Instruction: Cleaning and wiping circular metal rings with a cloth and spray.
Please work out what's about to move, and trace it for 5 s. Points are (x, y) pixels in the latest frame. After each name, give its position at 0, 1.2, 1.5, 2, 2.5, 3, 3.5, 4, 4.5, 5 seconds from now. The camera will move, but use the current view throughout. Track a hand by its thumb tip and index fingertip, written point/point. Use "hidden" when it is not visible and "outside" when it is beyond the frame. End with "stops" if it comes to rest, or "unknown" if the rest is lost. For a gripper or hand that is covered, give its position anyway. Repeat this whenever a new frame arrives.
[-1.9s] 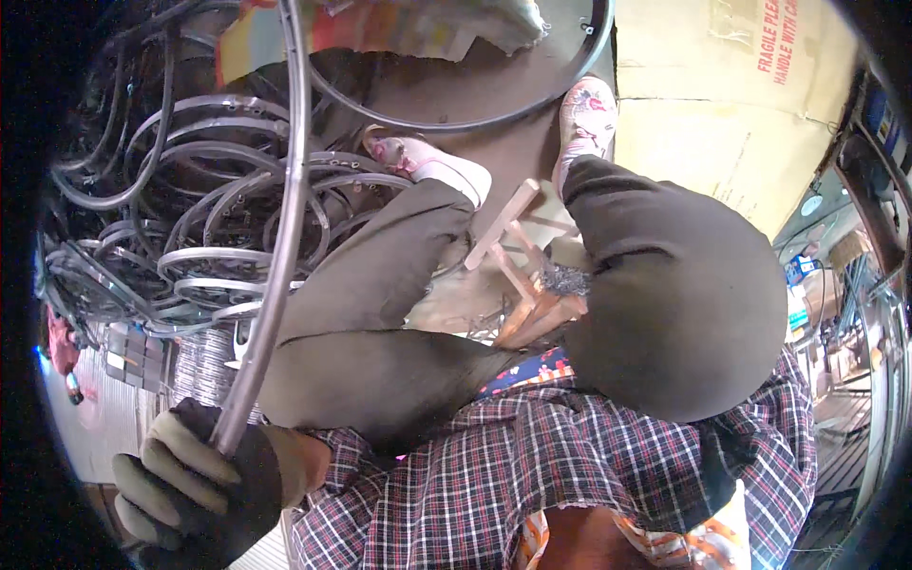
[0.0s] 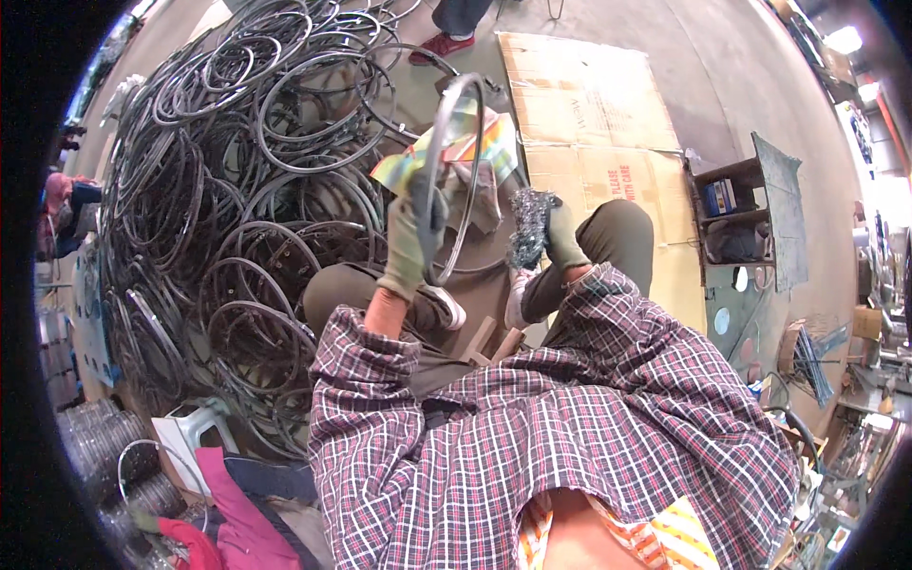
metal ring: (456, 178) (429, 191) (402, 195) (379, 171) (384, 177) (397, 178) (404, 199) (402, 244) (420, 235) (465, 208)
steel wool scrubber: (530, 225) (551, 232) (522, 237) (506, 276) (505, 248) (516, 194) (518, 159) (496, 256) (466, 246) (466, 246)
multicolored striped cloth: (449, 150) (449, 150) (449, 150) (449, 150) (449, 150) (462, 141) (436, 87) (363, 182) (424, 173) (576, 173)
left hand: (438, 202)/(445, 201) (332, 176)/(341, 171) (310, 183)/(329, 167) (336, 159)/(368, 175) (355, 183)/(377, 204) (378, 176)/(391, 198) (393, 168)/(401, 158) (374, 180)/(380, 162) (421, 192)/(413, 171) (444, 203)/(448, 189)
right hand: (533, 196)/(524, 195) (503, 220)/(512, 202) (489, 229)/(495, 226) (495, 239)/(503, 228) (484, 201)/(485, 182) (495, 154)/(494, 152) (517, 93)/(494, 82) (514, 210)/(511, 203) (441, 185)/(432, 155) (548, 167)/(553, 151)

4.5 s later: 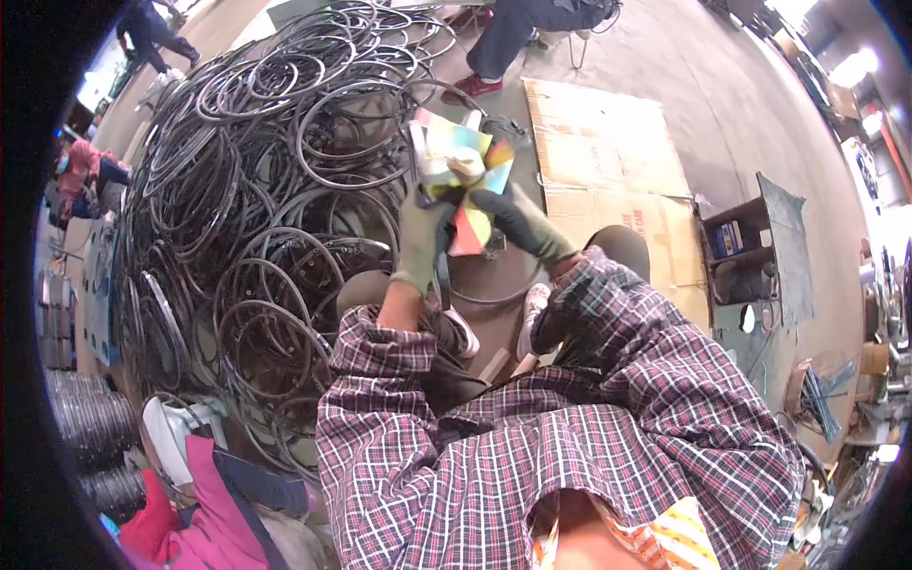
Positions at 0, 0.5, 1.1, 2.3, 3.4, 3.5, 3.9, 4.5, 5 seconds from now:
metal ring: (445, 242) (491, 218) (489, 241) (513, 196) (501, 221) (503, 223) (430, 178) (429, 168) (415, 237)
multicolored striped cloth: (463, 171) (605, 176) (548, 167) (654, 108) (600, 117) (593, 116) (345, 199) (194, 235) (104, 371)
left hand: (449, 200)/(442, 180) (471, 212)/(475, 199) (462, 256)/(471, 265) (438, 254)/(436, 234) (385, 278)/(414, 288) (385, 260)/(404, 251) (303, 303)/(286, 273) (273, 220)/(276, 217) (291, 235)/(296, 214)
right hand: (471, 192)/(463, 165) (572, 183)/(577, 168) (511, 180)/(506, 151) (575, 118)/(568, 91) (554, 115)/(538, 91) (539, 113)/(521, 93) (364, 229)/(290, 218) (322, 166)/(233, 153) (327, 192)/(221, 137)

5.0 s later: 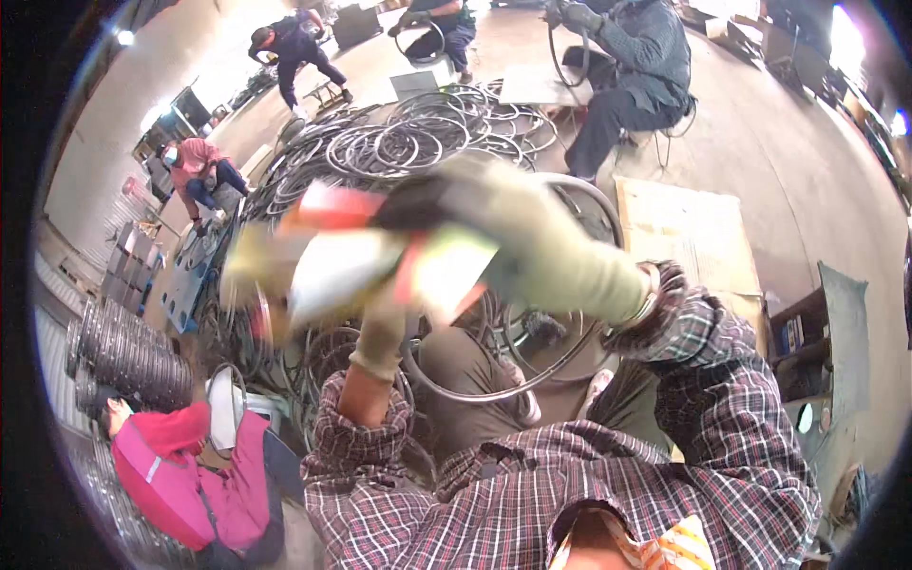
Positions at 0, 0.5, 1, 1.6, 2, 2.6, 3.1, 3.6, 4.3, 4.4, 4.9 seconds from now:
metal ring: (510, 289) (500, 295) (481, 298) (467, 282) (467, 297) (481, 286) (498, 300) (466, 296) (434, 319) (444, 310) (434, 306)
multicolored striped cloth: (363, 259) (469, 235) (522, 222) (537, 219) (546, 240) (559, 237) (470, 257) (560, 261) (524, 277) (517, 257) (523, 265)
left hand: (430, 267)/(435, 256) (394, 288)/(402, 283) (395, 292)/(384, 289) (371, 285)/(362, 287) (365, 298)/(358, 302) (404, 280)/(391, 278) (425, 288)/(415, 275) (352, 302)/(347, 307) (312, 312)/(302, 282) (326, 300)/(322, 269) (316, 298)/(311, 268)
right hand: (472, 240)/(436, 203) (499, 227)/(475, 174) (543, 227)/(535, 188) (549, 213)/(547, 186) (561, 243)/(562, 207) (577, 239)/(570, 203) (504, 244)/(479, 217) (569, 239)/(569, 222) (535, 259)/(532, 229) (526, 245)/(522, 207) (527, 247)/(526, 221)

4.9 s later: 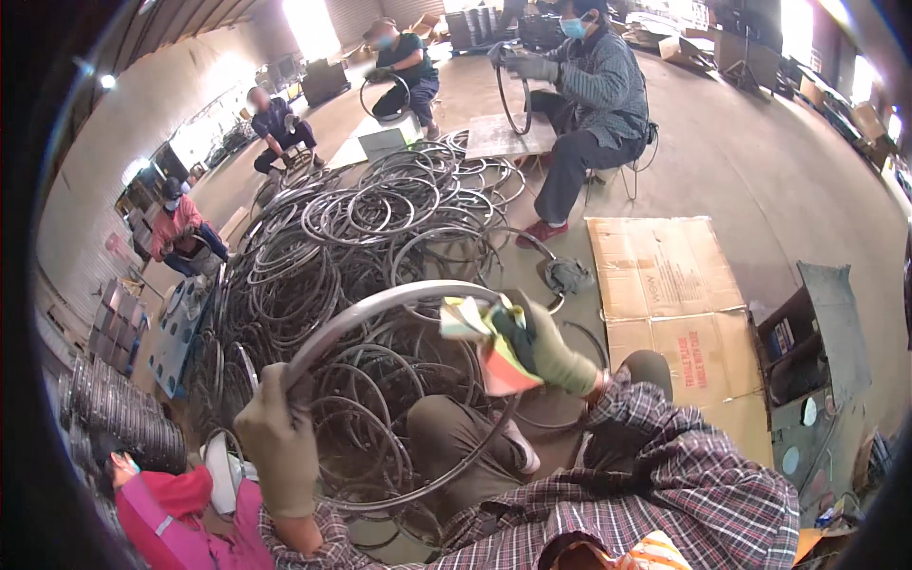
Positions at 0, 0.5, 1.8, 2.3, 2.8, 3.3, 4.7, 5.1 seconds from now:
metal ring: (406, 395) (411, 392) (380, 366) (385, 407) (405, 429) (407, 426) (434, 409) (438, 407)
multicolored striped cloth: (489, 339) (508, 356) (500, 377) (546, 365) (451, 329) (460, 318) (385, 389) (422, 350)
left hand: (292, 398)/(282, 370) (303, 391)/(297, 356) (267, 437)/(274, 425) (302, 414)/(294, 401) (366, 425)/(348, 403) (371, 415)/(351, 396) (344, 440)/(329, 423) (381, 410)/(363, 385)
right hand: (490, 320)/(486, 294) (507, 328)/(502, 311) (512, 354)/(505, 353) (566, 324)/(559, 318) (455, 307)/(453, 280) (467, 301)/(443, 278) (427, 360)/(386, 315) (443, 342)/(424, 304)

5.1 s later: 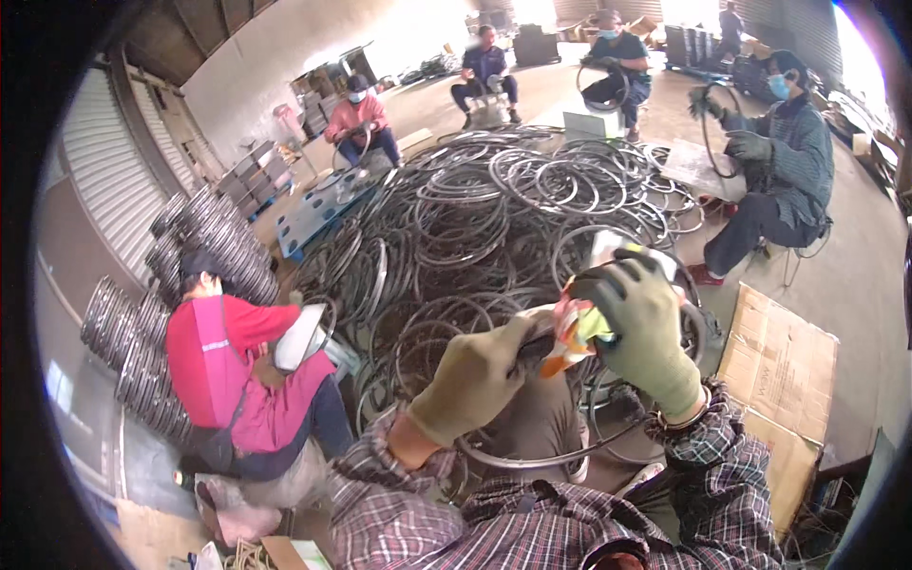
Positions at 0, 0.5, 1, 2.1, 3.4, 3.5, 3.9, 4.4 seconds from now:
metal ring: (577, 373) (550, 386) (550, 361) (550, 340) (533, 388) (538, 379) (543, 388) (589, 381)
multicolored striped cloth: (584, 321) (656, 353) (578, 318) (618, 272) (588, 300) (592, 289) (579, 336) (604, 323)
left hand: (527, 352)/(525, 322) (477, 383)/(474, 358) (463, 334)/(459, 302) (450, 302)/(453, 271) (495, 366)/(480, 298) (505, 352)/(497, 294) (508, 357)/(512, 313) (518, 338)/(531, 301)
right hand: (603, 323)/(608, 283) (667, 341)/(669, 314) (614, 301)/(616, 253) (617, 297)/(637, 255) (605, 309)/(596, 263) (606, 300)/(598, 243) (612, 342)/(598, 292) (636, 324)/(636, 271)

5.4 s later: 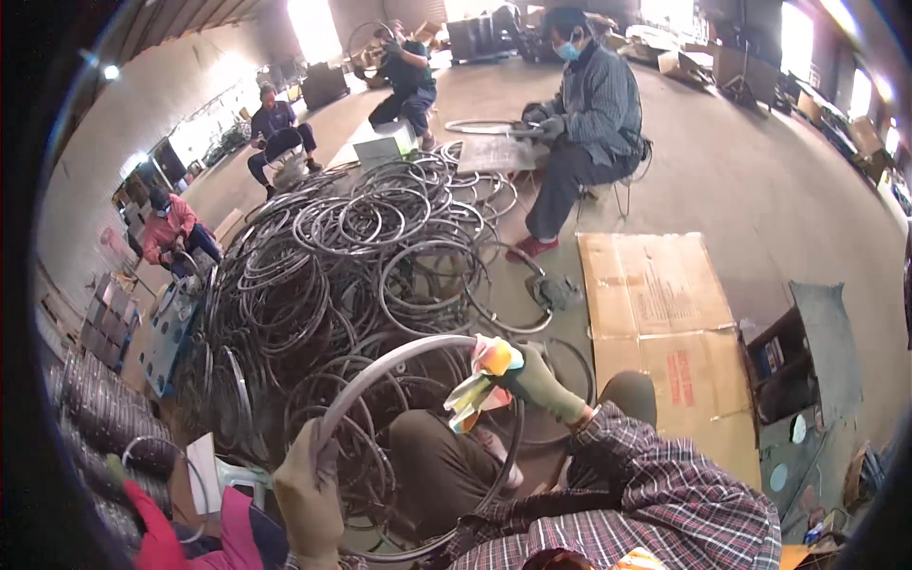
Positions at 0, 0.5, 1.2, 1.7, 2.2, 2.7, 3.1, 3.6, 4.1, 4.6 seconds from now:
metal ring: (418, 445) (417, 446) (392, 419) (411, 462) (415, 454) (411, 438) (411, 436) (378, 451) (364, 382) (538, 342)
multicolored striped cloth: (482, 378) (496, 390) (489, 345) (418, 384) (447, 368) (474, 364) (562, 351) (512, 468) (498, 355) (637, 345)
left hand: (323, 448)/(307, 417) (330, 446)/(316, 409) (281, 467)/(262, 437) (340, 447)/(330, 418) (351, 448)/(337, 425) (343, 436)/(328, 409) (300, 416)/(296, 390) (264, 449)/(259, 433) (221, 470)/(221, 443) (420, 403)/(440, 398)
right hand: (486, 366)/(482, 341) (502, 379)/(500, 357) (499, 339)/(496, 331) (440, 378)/(424, 330) (457, 366)/(453, 335) (481, 358)/(477, 334) (555, 365)/(548, 351) (515, 471)/(514, 466) (500, 351)/(506, 320) (638, 344)/(649, 332)

